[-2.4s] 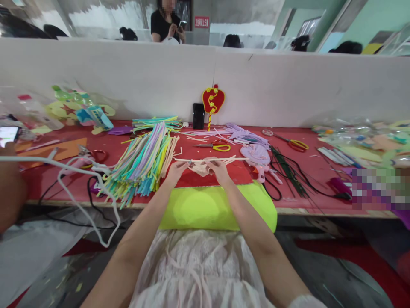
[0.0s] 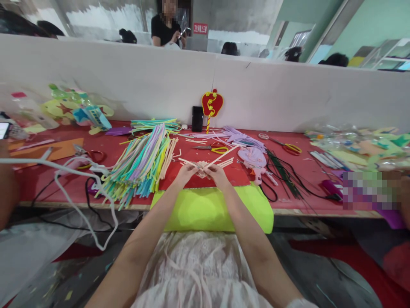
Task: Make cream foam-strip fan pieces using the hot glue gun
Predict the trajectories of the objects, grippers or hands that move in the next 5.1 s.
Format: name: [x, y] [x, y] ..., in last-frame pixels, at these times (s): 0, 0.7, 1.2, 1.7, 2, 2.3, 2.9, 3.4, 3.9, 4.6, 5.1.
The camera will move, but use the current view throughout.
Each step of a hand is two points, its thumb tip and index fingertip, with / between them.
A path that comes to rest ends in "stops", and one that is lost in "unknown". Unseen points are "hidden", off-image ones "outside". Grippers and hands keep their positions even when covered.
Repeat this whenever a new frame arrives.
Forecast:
left hand: [200, 167]/[200, 169] [199, 166]/[196, 167] [192, 161]/[192, 167] [197, 166]/[194, 167] [197, 165]/[196, 164] [193, 162]/[194, 166] [203, 168]/[202, 171] [203, 169]/[204, 172] [203, 169]/[204, 175] [195, 163]/[194, 168] [192, 172]/[191, 173]
right hand: [204, 169]/[204, 170] [210, 164]/[211, 168] [209, 164]/[209, 166] [209, 164]/[209, 167] [209, 165]/[209, 166] [209, 164]/[209, 166] [204, 168]/[203, 169] [206, 166]/[206, 169] [205, 167]/[206, 170] [212, 162]/[211, 168] [209, 172]/[209, 175]

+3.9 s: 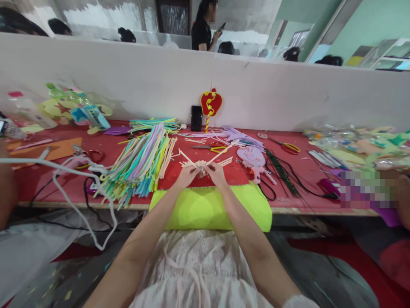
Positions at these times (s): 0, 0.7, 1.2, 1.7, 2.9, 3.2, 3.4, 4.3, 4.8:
left hand: [201, 168]/[202, 175] [193, 163]/[193, 168] [191, 171]/[190, 173] [201, 187]/[201, 175] [199, 183]/[200, 173] [200, 177]/[201, 170] [200, 176]/[201, 170] [194, 172]/[200, 169] [201, 178]/[202, 177]
right hand: [203, 166]/[205, 170] [210, 161]/[210, 167] [207, 171]/[208, 175] [208, 170]/[210, 175] [205, 180]/[201, 172] [205, 180]/[201, 172] [206, 180]/[202, 171] [212, 177]/[210, 169] [213, 177]/[209, 170]

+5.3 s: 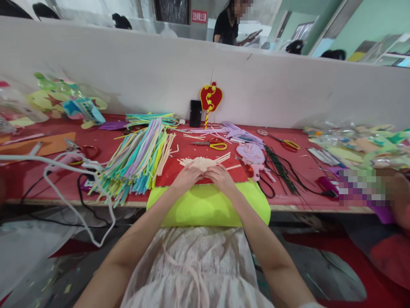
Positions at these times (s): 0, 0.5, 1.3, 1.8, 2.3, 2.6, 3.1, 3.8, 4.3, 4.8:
left hand: [201, 176]/[203, 175] [197, 183]/[198, 182] [201, 188]/[203, 190] [200, 186]/[203, 189] [197, 178]/[199, 180] [196, 174]/[200, 174] [195, 177]/[199, 174] [194, 178]/[195, 173] [196, 180]/[194, 169] [199, 186]/[202, 173]
right hand: [207, 176]/[203, 175] [206, 182]/[203, 182] [207, 187]/[205, 190] [205, 184]/[205, 185] [205, 177]/[204, 177] [208, 170]/[205, 171] stops

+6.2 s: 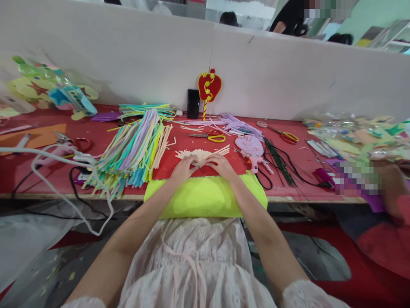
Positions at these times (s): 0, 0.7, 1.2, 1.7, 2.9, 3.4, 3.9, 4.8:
pink hot glue gun: [254, 161] [254, 161] [254, 161] [256, 162] [256, 156] [265, 155] [248, 158] [225, 164]
left hand: [196, 167]/[198, 160] [185, 145]/[187, 145] [201, 151]/[201, 150] [200, 154]/[200, 153] [199, 173]/[200, 168] stops
right hand: [207, 164]/[204, 163] [237, 163]/[234, 161] [249, 162]/[247, 161] [254, 163]/[257, 162] [252, 159]/[262, 159] [259, 156]/[269, 159] [241, 162]/[253, 161] [222, 171]/[230, 165]

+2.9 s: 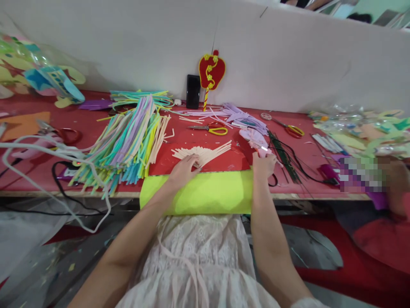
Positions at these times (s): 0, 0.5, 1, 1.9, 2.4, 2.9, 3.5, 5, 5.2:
pink hot glue gun: [261, 151] [271, 150] [254, 154] [228, 159] [230, 158] [224, 161] [223, 160] [231, 159] [232, 159]
right hand: [257, 154]/[267, 155] [265, 151]/[275, 154] [246, 157]/[258, 156] [225, 167]/[233, 161] [227, 166]/[237, 160] [222, 170]/[229, 163] [224, 169]/[228, 163] [231, 168]/[236, 163] [232, 168]/[238, 163]

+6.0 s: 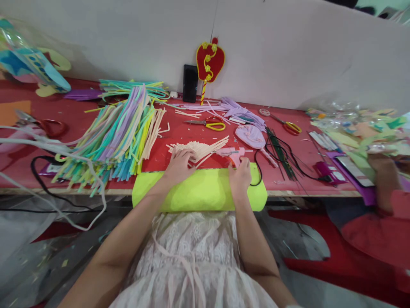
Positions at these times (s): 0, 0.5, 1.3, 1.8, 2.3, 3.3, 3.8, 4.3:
pink hot glue gun: [234, 154] [251, 154] [261, 157] stops
right hand: [233, 163]/[238, 159] [245, 160]/[255, 158] [223, 149]/[222, 147] [217, 152]/[216, 146] [221, 154]/[217, 147] [211, 164]/[207, 157] stops

